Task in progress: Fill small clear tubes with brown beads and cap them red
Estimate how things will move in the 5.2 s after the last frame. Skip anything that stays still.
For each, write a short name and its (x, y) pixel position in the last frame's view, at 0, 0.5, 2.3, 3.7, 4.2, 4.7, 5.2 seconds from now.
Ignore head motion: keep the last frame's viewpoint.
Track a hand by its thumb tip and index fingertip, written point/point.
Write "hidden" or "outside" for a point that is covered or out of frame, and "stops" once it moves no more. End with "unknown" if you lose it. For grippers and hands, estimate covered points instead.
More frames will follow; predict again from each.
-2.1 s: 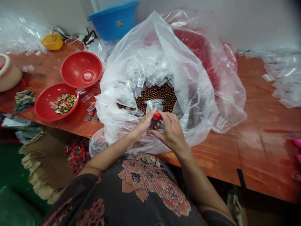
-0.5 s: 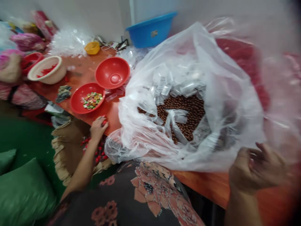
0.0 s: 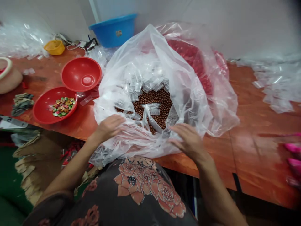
small clear tube: hidden hidden (159, 105) (160, 117) (161, 117) (163, 119) (163, 121)
red cap: hidden hidden hidden (216, 113) (203, 115) (175, 114) (169, 115)
left hand: (120, 129)/(122, 121) (131, 130)/(133, 132) (159, 111)/(162, 105) (160, 121)/(159, 116) (161, 122)/(162, 115) (161, 124)/(162, 116) (162, 126)/(165, 119)
right hand: (173, 138)/(172, 127) (172, 131)/(168, 132) (204, 121)/(201, 119) (212, 119)/(213, 117) (202, 120)/(202, 118) (177, 117)/(176, 112) (172, 118)/(169, 113)

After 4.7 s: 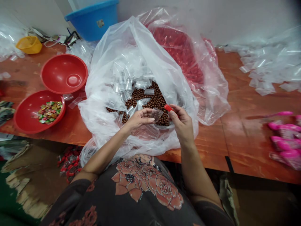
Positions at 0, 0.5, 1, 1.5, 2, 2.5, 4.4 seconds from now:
small clear tube: (157, 114) (157, 116) (157, 120) (157, 122) (157, 122) (153, 129) hidden
red cap: (168, 108) (162, 110) (160, 115) (160, 117) (160, 118) (153, 122) hidden
left hand: (155, 120)/(156, 112) (156, 122)/(159, 115) (157, 124)/(159, 117) (157, 124)/(159, 117) (157, 122)/(159, 119) (151, 115)/(157, 116) (111, 106)/(117, 105)
right hand: (171, 111)/(169, 106) (165, 113)/(162, 108) (162, 118)/(157, 112) (160, 122)/(157, 112) (154, 129)/(157, 113) (150, 134)/(153, 119) (191, 98)/(192, 96)

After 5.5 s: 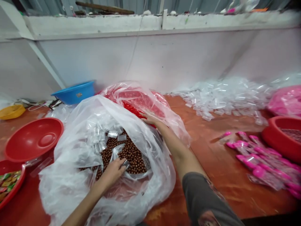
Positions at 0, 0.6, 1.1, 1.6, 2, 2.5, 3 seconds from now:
small clear tube: (126, 164) (123, 167) (130, 160) (131, 159) (129, 167) (130, 173) (128, 178)
red cap: hidden hidden (175, 147) (155, 169) (144, 160) (139, 167) (133, 168)
left hand: (125, 165)/(127, 159) (123, 168)/(126, 167) (132, 160)/(133, 160) (133, 163)/(135, 157) (130, 171)/(131, 163) (130, 178)/(134, 170) (128, 178)/(131, 171)
right hand: (140, 119)/(139, 115) (161, 135)/(162, 133) (176, 142)/(176, 140) (157, 167)/(155, 162) (143, 168)/(143, 158) (140, 169)/(144, 165) (129, 187)/(129, 167)

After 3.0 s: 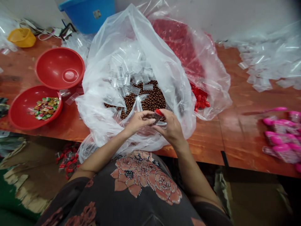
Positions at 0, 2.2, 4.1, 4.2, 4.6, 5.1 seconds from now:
small clear tube: (157, 117) (76, 117) stops
red cap: (159, 112) (75, 112) stops
small clear tube: hidden hidden (154, 107) (155, 107) (160, 112) (157, 117)
red cap: hidden hidden (206, 111) (200, 110) (171, 106) (160, 113)
left hand: (156, 118)/(157, 115) (101, 90)/(105, 87) (156, 109)/(156, 102) (157, 109)/(156, 103) (159, 116)/(160, 109) (155, 119)/(158, 112)
right hand: (153, 126)/(158, 110) (192, 103)/(190, 100) (200, 115)/(202, 110) unknown

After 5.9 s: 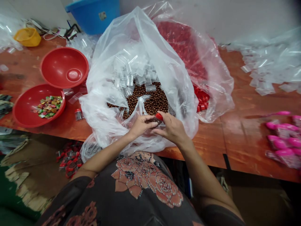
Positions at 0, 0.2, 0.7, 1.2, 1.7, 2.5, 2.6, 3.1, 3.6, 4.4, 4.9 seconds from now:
small clear tube: (157, 121) (157, 121) (156, 122) (154, 124) (151, 127) (141, 115) (141, 116) (147, 123) (143, 121) (147, 125) (142, 122)
red cap: (159, 117) (160, 117) (159, 119) (157, 120) (152, 120) (143, 108) (144, 109) (148, 117) (147, 115) (149, 121) (145, 117)
left hand: (158, 124)/(160, 118) (157, 124)/(159, 117) (158, 124)/(159, 117) (156, 126)/(157, 120) (148, 115)/(155, 116) (134, 102)/(147, 106) (136, 102)/(148, 107) (148, 110)/(154, 120) (142, 107)/(150, 116) (150, 113)/(149, 127) (143, 109)/(153, 115)
right hand: (153, 128)/(157, 112) (154, 128)/(158, 111) (153, 128)/(158, 113) (152, 129)/(156, 114) (148, 130)/(150, 120) (160, 113)/(156, 113) (159, 113)/(156, 113) (152, 117)/(149, 115) (154, 113)/(153, 113) (146, 129)/(147, 120) (157, 119)/(158, 116)

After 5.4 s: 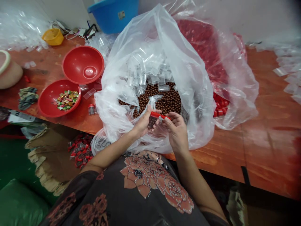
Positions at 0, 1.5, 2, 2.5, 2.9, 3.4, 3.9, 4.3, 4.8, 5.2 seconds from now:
small clear tube: (152, 122) (84, 102) (94, 110) stops
red cap: (156, 115) (83, 97) (94, 104) stops
small clear tube: hidden hidden (166, 89) (161, 110) (169, 107) (172, 104) (169, 109) (168, 113) (167, 114) (168, 115)
red cap: hidden hidden hidden (235, 108) (240, 119) (207, 118) (185, 108) (184, 110) (181, 109) (179, 109)
left hand: (150, 105)/(164, 113) (90, 99)/(88, 96) (166, 92)/(166, 88) (162, 111)/(162, 110) (174, 108)/(169, 108) (175, 108)/(173, 103) (169, 114)/(168, 107) (167, 119)/(169, 111) (165, 120)/(168, 113) (167, 121)/(170, 113)

